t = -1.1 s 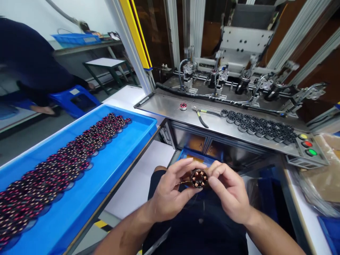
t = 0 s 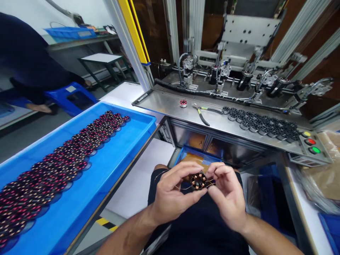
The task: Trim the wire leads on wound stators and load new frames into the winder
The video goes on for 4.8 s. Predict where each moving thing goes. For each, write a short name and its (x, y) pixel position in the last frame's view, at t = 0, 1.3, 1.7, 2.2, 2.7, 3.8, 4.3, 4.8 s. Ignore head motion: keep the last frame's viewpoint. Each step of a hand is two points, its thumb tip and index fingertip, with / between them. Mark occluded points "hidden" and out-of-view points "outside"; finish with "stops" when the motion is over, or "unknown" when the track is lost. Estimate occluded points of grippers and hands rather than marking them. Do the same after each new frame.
copper-wound stator: (198, 181) (196, 182) (196, 185) (198, 184) (204, 188) (205, 180) (205, 184) (208, 184)
left hand: (203, 192)/(202, 172) (202, 194)/(199, 172) (202, 197)/(201, 175) (206, 198)/(203, 173) (209, 206)/(213, 183) (197, 192)/(206, 175) (185, 211)/(189, 179) (206, 202)/(200, 188)
right hand: (211, 184)/(215, 177) (212, 185)/(212, 188) (212, 189)/(209, 189) (214, 198)/(212, 197) (210, 206)/(209, 203) (218, 183)/(216, 185) (220, 180)/(218, 185) (222, 181)/(220, 187)

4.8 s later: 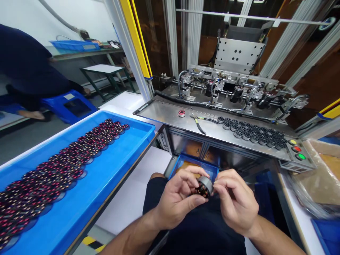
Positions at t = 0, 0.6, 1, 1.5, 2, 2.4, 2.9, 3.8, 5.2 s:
copper-wound stator: (205, 187) (211, 192) (210, 190) (208, 194) (205, 192) (207, 195) (209, 195) (208, 188) (215, 182)
left hand: (203, 204)/(198, 191) (206, 200)/(211, 182) (207, 200)/(210, 179) (210, 210)/(206, 190) (205, 209)/(200, 183) (204, 194)/(210, 190) (206, 184)/(222, 207) (210, 208)/(202, 175) (213, 201)/(208, 169)
right hand: (218, 185)/(216, 190) (225, 202)/(225, 198) (220, 196)/(219, 192) (217, 186)/(215, 192) (214, 182)/(214, 189) (220, 196)/(216, 198) (222, 190)/(222, 195) (223, 179)/(223, 187) (211, 192)/(219, 173)

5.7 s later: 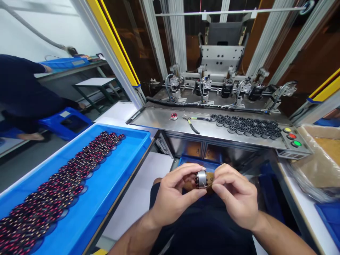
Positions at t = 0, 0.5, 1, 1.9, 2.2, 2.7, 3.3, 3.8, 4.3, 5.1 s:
copper-wound stator: (201, 179) (202, 186) (195, 191) (156, 177) (159, 176) (180, 172) (180, 174) (179, 176) (178, 181) (182, 185)
green and black wire cutters: (192, 122) (192, 122) (192, 122) (192, 122) (207, 140) (211, 203) (201, 198) (202, 198) (200, 199) (203, 196)
left hand: (204, 192)/(202, 170) (198, 193)/(208, 182) (195, 197)/(202, 186) (154, 178)/(154, 171) (157, 175)/(158, 169) (184, 180)/(181, 164) (185, 181)/(181, 166) (179, 180)/(177, 171) (179, 185)/(179, 176) (182, 194)/(184, 183)
right hand: (213, 186)/(213, 191) (214, 197)/(219, 199) (206, 206)/(211, 192) (192, 125)/(194, 118) (208, 143)/(204, 137) (214, 225)/(208, 194) (205, 213)/(193, 188) (207, 211)/(195, 186) (205, 212)/(192, 188) (207, 208)/(195, 185)

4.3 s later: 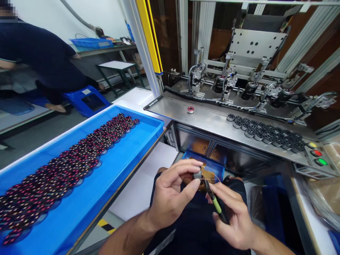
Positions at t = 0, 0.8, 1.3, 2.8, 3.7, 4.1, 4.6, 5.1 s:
copper-wound stator: (198, 176) (201, 182) (200, 180) (199, 181) (184, 177) (128, 172) (106, 156) (101, 157)
green and black wire cutters: (214, 200) (217, 197) (231, 198) (223, 204) (224, 191) (217, 121) (208, 117) (208, 117)
left hand: (197, 181)/(200, 173) (199, 190)/(204, 180) (198, 186)/(201, 175) (194, 190)/(193, 172) (175, 181)/(184, 157) (129, 180)/(123, 159) (111, 159)/(109, 157) (107, 155)/(103, 155)
right hand: (216, 214)/(208, 186) (218, 210)/(211, 184) (233, 216)/(224, 186) (227, 231)/(209, 196) (230, 215)/(218, 189) (217, 130)/(219, 118) (208, 120)/(212, 116) (208, 121)/(211, 116)

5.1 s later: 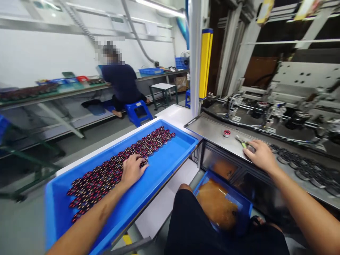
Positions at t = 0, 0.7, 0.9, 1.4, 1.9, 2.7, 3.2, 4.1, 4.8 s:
red-wound stator: (226, 132) (226, 132) (226, 134) (244, 190) (269, 233) (267, 232) (263, 223) (267, 238) (263, 231)
green and black wire cutters: (244, 145) (244, 148) (242, 145) (256, 152) stops
left hand: (148, 163)/(145, 162) (228, 140)/(227, 128) (231, 140)/(227, 129) (237, 193)/(246, 182) (262, 242)/(272, 223) (269, 253)/(271, 213) (275, 252)/(269, 209) (265, 248)/(277, 227) (265, 246)/(270, 221)
right hand: (245, 149)/(247, 144) (244, 152)/(246, 148) (243, 152)/(245, 148) (261, 183)/(253, 187) outside (281, 243)/(280, 253) (270, 244)/outside (279, 248)/(280, 247) (278, 224)/(274, 231)

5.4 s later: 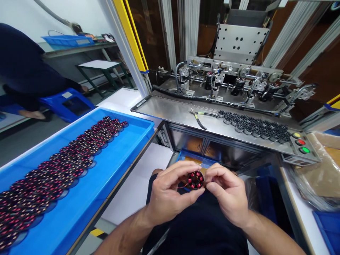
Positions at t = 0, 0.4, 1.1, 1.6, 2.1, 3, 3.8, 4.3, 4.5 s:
red-wound stator: (195, 180) (196, 182) (194, 178) (202, 187) (204, 185) (205, 176) (208, 180) (212, 186) (212, 184)
left hand: (200, 191)/(199, 170) (201, 194)/(201, 172) (200, 188)/(198, 167) (207, 205)/(211, 181) (213, 202)/(205, 178) (196, 191)/(204, 175) (205, 202)/(202, 181) (209, 192)/(211, 184) (209, 192)/(211, 181)
right hand: (208, 183)/(208, 183) (215, 186)/(213, 187) (209, 192)/(207, 191) (207, 208)/(203, 199) (217, 192)/(215, 191) (221, 179)/(218, 185) (224, 180)/(221, 186) (229, 193)/(226, 194) (226, 204)/(231, 186)

